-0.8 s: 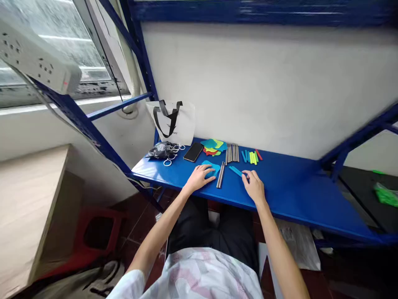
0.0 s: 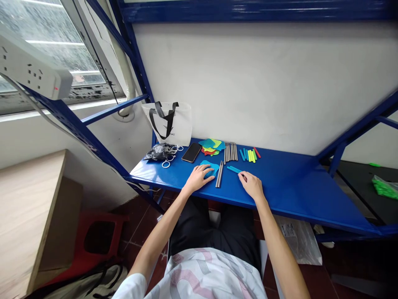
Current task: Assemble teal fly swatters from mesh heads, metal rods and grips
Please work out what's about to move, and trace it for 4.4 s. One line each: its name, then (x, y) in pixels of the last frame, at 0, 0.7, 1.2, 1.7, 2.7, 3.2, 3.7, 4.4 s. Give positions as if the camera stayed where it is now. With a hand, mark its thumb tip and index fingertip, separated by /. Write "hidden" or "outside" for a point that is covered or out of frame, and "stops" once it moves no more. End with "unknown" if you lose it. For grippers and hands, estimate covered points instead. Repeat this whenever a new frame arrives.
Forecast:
teal mesh swatter head: (210, 167) (210, 167) (210, 167) (210, 167) (210, 166) (206, 161) (195, 159) (194, 158)
metal rod: (221, 174) (221, 174) (221, 174) (221, 174) (226, 173) (228, 173) (227, 169) (221, 172)
left hand: (214, 176)/(215, 170) (215, 177)/(215, 170) (214, 176)/(215, 170) (214, 173)/(213, 168) (212, 173)/(209, 161) (206, 167)/(199, 152) (203, 162)/(200, 163) (199, 159)/(204, 167)
right hand: (240, 175)/(238, 176) (240, 174)/(238, 176) (240, 174)/(238, 176) (224, 182)/(222, 175) (227, 179)/(226, 178) (230, 176)/(231, 180) (229, 174)/(229, 177) (227, 177)/(224, 175)

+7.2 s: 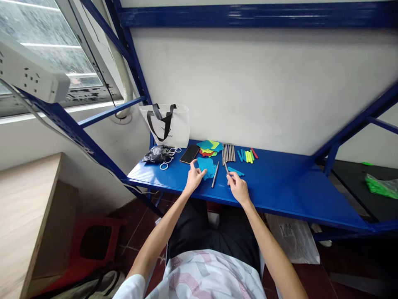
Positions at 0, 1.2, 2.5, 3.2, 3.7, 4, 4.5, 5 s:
metal rod: (228, 173) (204, 174) (205, 173) stops
teal grip: (238, 172) (232, 171) (230, 174) (229, 174) (228, 175) (227, 175) (229, 176) (231, 178)
teal grip: (233, 171) (229, 171) (227, 174) (226, 174) (227, 184) (227, 191) stops
left hand: (208, 169)/(199, 159) (204, 163)/(205, 172) (205, 164)/(206, 171) (203, 163)/(206, 171) stops

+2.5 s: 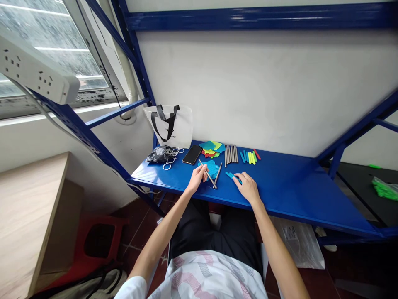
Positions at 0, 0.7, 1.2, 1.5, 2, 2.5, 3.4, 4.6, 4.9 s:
teal grip: (229, 175) (229, 175) (229, 184) (230, 192) stops
right hand: (234, 177)/(234, 176) (235, 178)/(230, 172) (228, 182)/(221, 176) (230, 180)/(225, 173) (233, 179)/(227, 172) (231, 178)/(231, 174) (230, 177)/(228, 175) stops

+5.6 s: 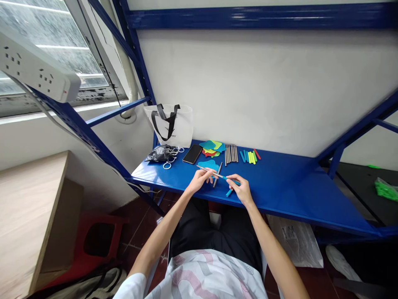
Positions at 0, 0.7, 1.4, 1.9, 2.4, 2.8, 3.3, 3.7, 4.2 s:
metal rod: (210, 172) (220, 167) (225, 168) (223, 169) stops
metal rod: (218, 174) (219, 171) (218, 171) (218, 168) (205, 169) stops
teal grip: (231, 180) (236, 177) (231, 182) (227, 180) (222, 184) stops
teal grip: (229, 193) (229, 193) (229, 193) (229, 193) (229, 193) (235, 181) (227, 178) stops
left hand: (215, 171)/(218, 175) (223, 181)/(220, 181) (216, 180)/(216, 176) (215, 172)/(213, 167) (213, 169)/(213, 171) (214, 170)/(213, 172) (213, 170)/(214, 172) (209, 166)/(214, 172) (214, 169)/(217, 173)
right hand: (227, 180)/(226, 179) (230, 176)/(226, 171) (228, 179)/(224, 175) (229, 178)/(223, 175) (243, 191)/(235, 186) (235, 182)/(238, 184) (227, 178)/(222, 174) (222, 182)/(217, 178) (223, 180)/(221, 178)

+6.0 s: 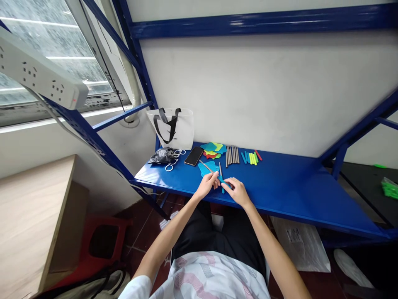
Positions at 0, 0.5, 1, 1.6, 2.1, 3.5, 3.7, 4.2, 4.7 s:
metal rod: (209, 169) (206, 166) (214, 166) (220, 170) stops
teal grip: (225, 183) (218, 181) (216, 186) (219, 190) stops
left hand: (219, 171)/(220, 183) (211, 167)/(215, 174) (219, 171)/(219, 180) (224, 179)/(224, 179) (219, 182)/(220, 174) stops
right hand: (222, 183)/(222, 185) (220, 187)/(227, 195) (219, 188)/(217, 188) (226, 182)/(225, 186) (232, 181)/(228, 178) stops

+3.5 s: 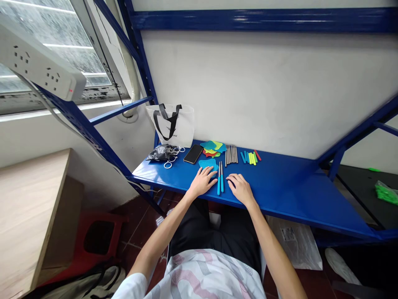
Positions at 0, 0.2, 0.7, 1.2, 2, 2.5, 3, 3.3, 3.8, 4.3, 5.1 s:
teal mesh swatter head: (208, 164) (208, 164) (208, 164) (208, 164) (210, 167) (209, 167) (211, 167) (209, 163) (197, 154) (195, 160) (199, 162)
metal rod: (222, 169) (222, 169) (222, 169) (222, 169) (224, 170) (224, 169) (227, 171) (232, 167) (226, 164) (215, 176) (220, 174)
left hand: (217, 180)/(218, 172) (217, 180)/(219, 172) (217, 180)/(218, 172) (217, 180)/(218, 172) (213, 174)/(209, 169) (209, 171)/(203, 164) (204, 170)/(204, 164) (203, 164)/(200, 159) (202, 164)/(196, 164) (206, 165)/(205, 166) (209, 165)/(209, 166)
right hand: (230, 180)/(225, 179) (230, 180)/(224, 179) (230, 180)/(225, 179) (230, 180)/(225, 179) (221, 183)/(220, 181) (226, 181)/(223, 179) (231, 179)/(230, 179) (236, 177)/(233, 170) (236, 181)/(226, 170) (229, 184)/(220, 175) (229, 182)/(223, 175)

